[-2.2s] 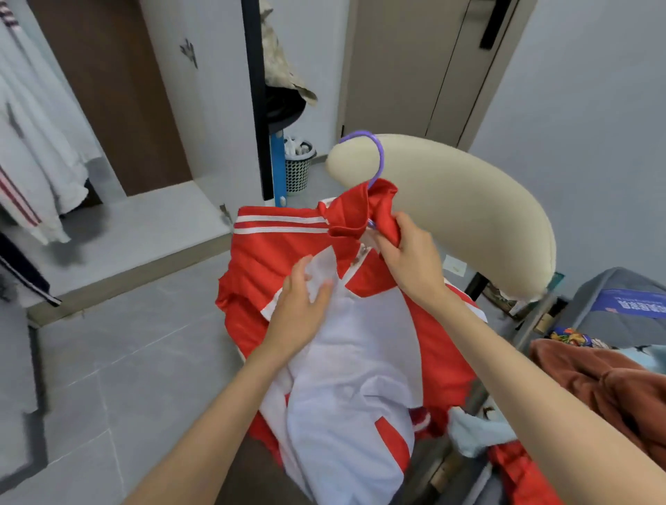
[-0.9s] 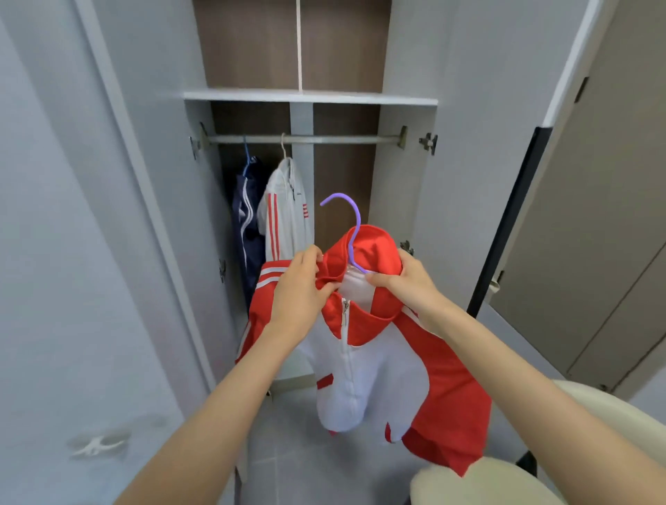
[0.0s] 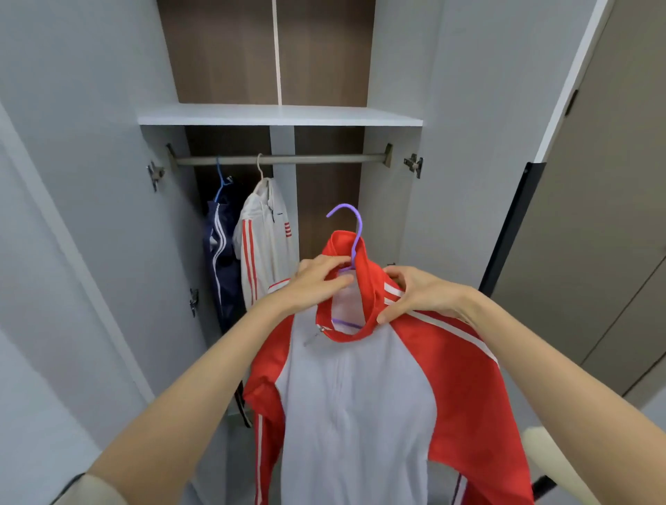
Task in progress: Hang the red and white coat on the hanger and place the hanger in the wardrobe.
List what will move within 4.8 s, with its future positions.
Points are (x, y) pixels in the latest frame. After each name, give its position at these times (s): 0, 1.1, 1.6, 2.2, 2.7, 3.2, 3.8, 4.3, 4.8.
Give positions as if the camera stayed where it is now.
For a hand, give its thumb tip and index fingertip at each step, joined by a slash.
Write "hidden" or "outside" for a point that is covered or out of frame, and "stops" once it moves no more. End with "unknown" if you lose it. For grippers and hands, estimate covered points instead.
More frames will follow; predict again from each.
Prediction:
red and white jacket: (369, 385) (340, 284) (357, 276) (345, 245) (320, 245) (311, 250) (306, 255) stops
purple hanger: (358, 229) (349, 172) (357, 177) (340, 158) (313, 165) stops
left hand: (349, 277)/(352, 263) (341, 193)/(348, 192) (327, 204)/(331, 197) (294, 175)/(291, 155) (281, 172)/(289, 154) (287, 176)/(288, 157) (303, 213)/(306, 200) (358, 289)/(365, 277) (448, 417)/(454, 398)
right hand: (376, 322)/(368, 293) (363, 210)/(372, 219) (366, 213)/(367, 218) (346, 187)/(343, 190) (319, 192)/(317, 194) (312, 197)/(315, 197) (338, 227)/(334, 223) (406, 313)/(402, 309) (517, 468)/(512, 459)

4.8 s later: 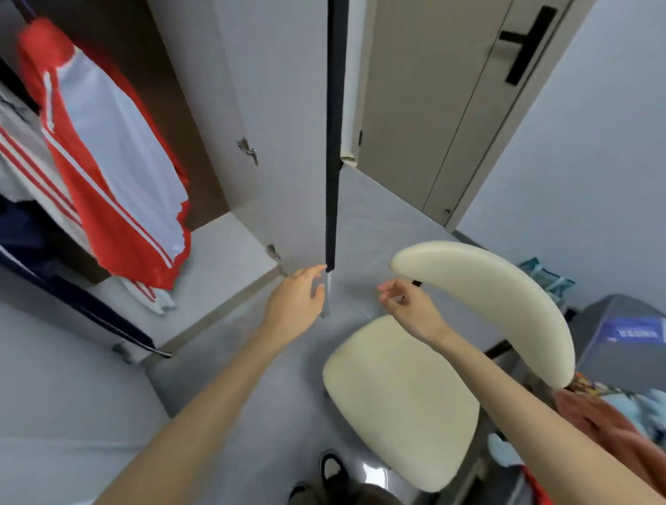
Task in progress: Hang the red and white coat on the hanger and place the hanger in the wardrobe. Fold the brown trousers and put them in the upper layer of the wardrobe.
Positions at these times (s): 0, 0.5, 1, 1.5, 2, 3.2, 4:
brown fleece trousers: (614, 432) (614, 432) (614, 432) outside outside (428, 374) (405, 373)
left hand: (318, 283)/(322, 263) (444, 420)/(455, 398) (615, 488)/(632, 466) (627, 453)/(641, 435) (575, 413)/(584, 394) (392, 372)/(395, 352) (357, 373)/(354, 361)
right hand: (383, 297)/(379, 291) (520, 478)/(514, 462) outside outside (655, 495)/(653, 483) (444, 418)/(433, 393) (375, 352)/(379, 340)

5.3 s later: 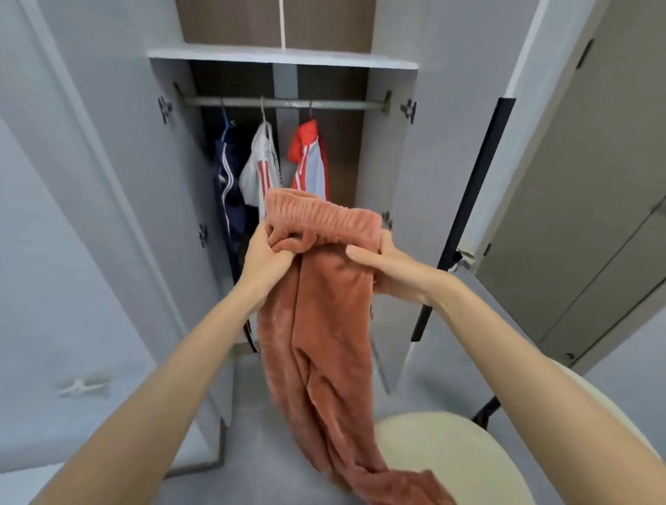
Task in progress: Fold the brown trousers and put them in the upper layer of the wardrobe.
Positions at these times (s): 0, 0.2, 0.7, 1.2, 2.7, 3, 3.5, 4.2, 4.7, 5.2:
brown fleece trousers: (323, 338) (278, 340) (248, 312) (256, 314) (262, 317) (265, 319) (289, 335) (376, 253) (461, 324) outside
left hand: (302, 236)/(296, 221) (260, 238)/(271, 225) (226, 258)/(214, 232) (175, 206)/(176, 210) (257, 204)/(268, 205) (252, 218)/(261, 216) (253, 229)/(256, 229) (382, 182)/(375, 184) (468, 281)/(453, 277) outside/(530, 490)
right hand: (342, 239)/(349, 237) (316, 271)/(302, 267) (291, 224)/(304, 229) (305, 250)/(314, 248) (283, 241)/(297, 224) (286, 242)/(300, 240) (301, 254)/(308, 220) (425, 195)/(421, 176) (523, 291)/(524, 264) (604, 496)/(617, 479)

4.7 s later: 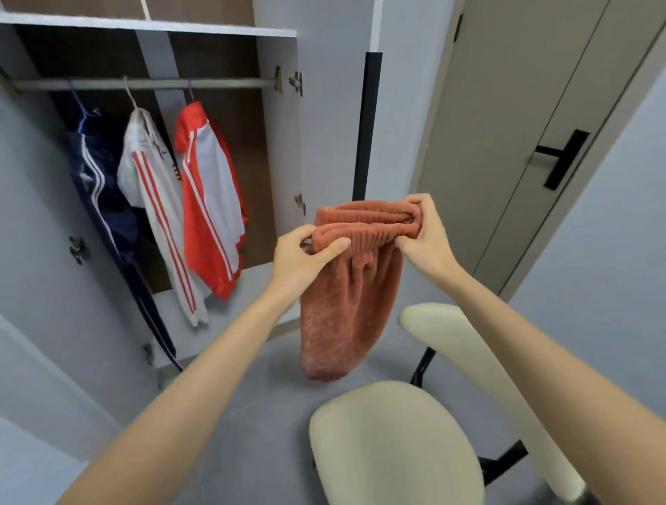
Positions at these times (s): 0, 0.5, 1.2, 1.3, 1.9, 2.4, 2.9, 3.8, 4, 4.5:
brown fleece trousers: (352, 286) (429, 463) outside outside outside outside outside outside outside outside
left hand: (348, 238)/(336, 238) (455, 450)/(436, 437) outside outside outside outside outside outside outside outside
right hand: (406, 240)/(401, 212) (500, 420)/(507, 401) outside outside outside/(448, 487) outside/(468, 504) outside outside outside outside

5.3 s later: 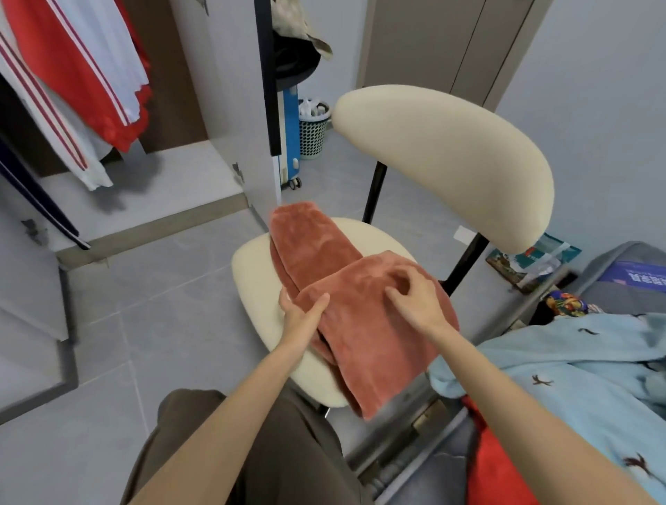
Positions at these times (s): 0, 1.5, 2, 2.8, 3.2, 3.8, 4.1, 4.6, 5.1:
brown fleece trousers: (359, 307) (362, 313) (362, 308) (391, 315) (380, 278) (364, 277) stops
left hand: (330, 295)/(285, 283) (402, 370)/(384, 316) (368, 396)/(391, 341) (355, 282)/(359, 271) (370, 276)/(369, 249) (351, 259)/(345, 235) (347, 260)/(342, 237) (362, 260)/(338, 236) (356, 256)/(333, 234)
right hand: (387, 288)/(389, 271) (416, 343)/(426, 313) (415, 352)/(437, 324) (434, 299)/(433, 272) (382, 250)/(385, 227) (373, 259)/(369, 233) (364, 256)/(361, 233) (369, 256)/(384, 230) (367, 257)/(391, 232)

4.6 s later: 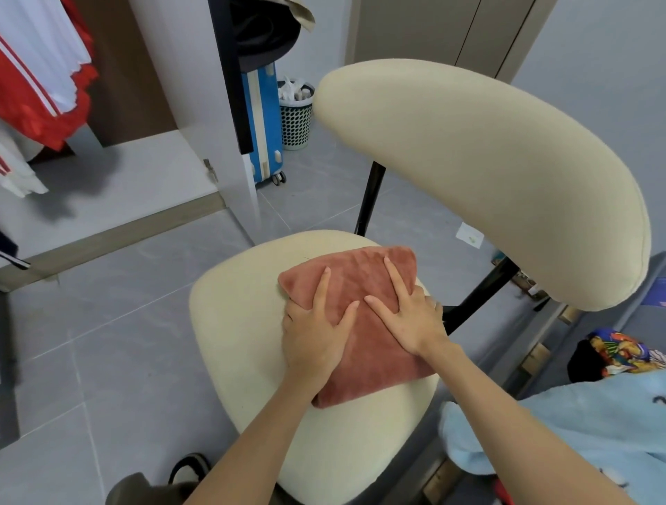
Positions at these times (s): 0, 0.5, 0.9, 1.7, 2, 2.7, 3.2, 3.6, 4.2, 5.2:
brown fleece trousers: (359, 325) (355, 328) (351, 326) outside hidden hidden hidden hidden hidden outside
left hand: (358, 302)/(325, 267) (350, 297)/(319, 265) (349, 302)/(315, 264) outside unknown
right hand: (367, 297)/(386, 257) (365, 299)/(395, 260) (360, 296)/(395, 261) outside unknown

